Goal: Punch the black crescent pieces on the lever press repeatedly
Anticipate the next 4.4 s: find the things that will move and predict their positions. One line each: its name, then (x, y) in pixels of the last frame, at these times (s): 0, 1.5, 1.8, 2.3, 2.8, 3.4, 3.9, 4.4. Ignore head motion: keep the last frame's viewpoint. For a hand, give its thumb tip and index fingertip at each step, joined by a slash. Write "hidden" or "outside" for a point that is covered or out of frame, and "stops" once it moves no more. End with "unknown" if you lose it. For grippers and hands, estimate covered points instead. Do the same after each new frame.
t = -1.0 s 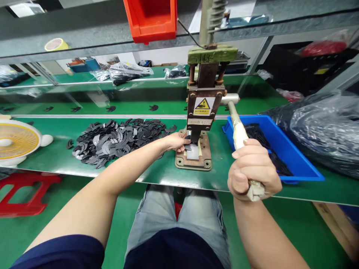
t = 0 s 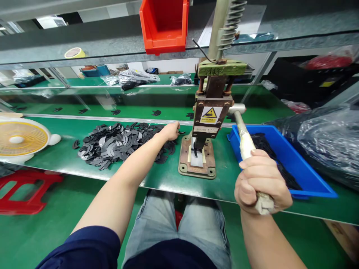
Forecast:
taped press lever handle: (247, 147) (242, 145) (242, 146) (242, 145) (270, 122) (291, 91) stops
black crescent piece: (195, 149) (195, 149) (195, 149) (195, 149) (195, 149) (195, 158) (200, 175) (194, 174)
black crescent piece: (181, 133) (188, 144) (188, 146) (187, 150) (188, 150) (178, 161) (182, 177) (180, 179)
left hand: (177, 134)/(179, 129) (193, 146)/(182, 149) (195, 147)/(183, 150) (194, 147)/(183, 149) (193, 146)/(186, 152) (182, 160)/(176, 167) (188, 174)/(178, 181) (184, 169)/(178, 169)
right hand: (238, 177)/(247, 186) (242, 179)/(248, 185) (243, 179)/(250, 185) (241, 180)/(248, 184) (299, 134)/(322, 97) (196, 170)/(200, 162) (187, 180)/(189, 176) (191, 182)/(189, 176)

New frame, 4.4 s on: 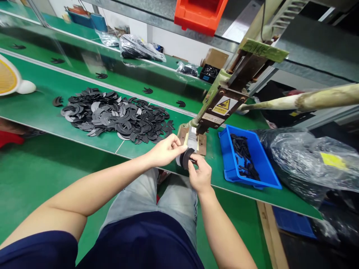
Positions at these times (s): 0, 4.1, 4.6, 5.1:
left hand: (187, 150)/(180, 149) (173, 148)/(170, 151) (195, 180)/(198, 173) (195, 180)/(192, 178)
right hand: (188, 163)/(187, 157) (256, 153)/(256, 153) (202, 182)/(205, 177) (198, 182)/(197, 177)

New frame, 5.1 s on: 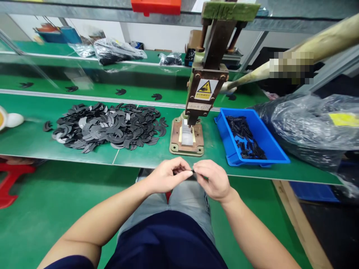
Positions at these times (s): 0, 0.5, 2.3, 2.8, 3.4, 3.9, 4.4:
taped press lever handle: (283, 64) (283, 64) hidden hidden (239, 121) (236, 123) (236, 121)
narrow black plastic strip: (194, 172) (177, 142) (186, 129) hidden hidden hidden hidden
black crescent piece: hidden hidden hidden hidden (175, 127) (183, 125) hidden
left hand: (192, 174)/(190, 173) (185, 146)/(180, 135) (183, 130)/(186, 129) (162, 122)/(168, 121) (176, 122)/(172, 123) (189, 128)/(182, 128) unknown
right hand: (198, 175)/(194, 171) (238, 138)/(245, 125) unknown

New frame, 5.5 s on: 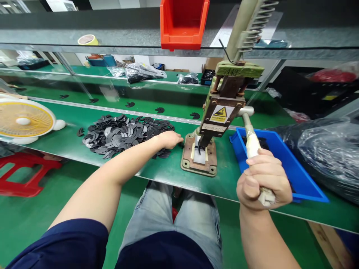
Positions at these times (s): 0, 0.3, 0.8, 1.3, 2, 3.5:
taped press lever handle: (253, 146) (252, 146) (250, 145) (251, 146) (250, 145) (309, 95)
black crescent piece: (200, 146) (200, 146) (200, 146) (200, 146) (200, 146) (196, 176)
black crescent piece: (182, 142) (182, 139) (189, 140) (193, 142) (192, 146) (190, 186)
left hand: (177, 143)/(179, 143) (173, 141)/(179, 140) (193, 143)/(187, 143) (198, 145)/(192, 145) (197, 146)/(193, 146) (193, 188)/(186, 185)
right hand: (247, 174)/(251, 182) (247, 176)/(252, 182) (246, 175)/(252, 181) (247, 176)/(253, 181) (248, 175)/(253, 181) (198, 194)/(195, 189)

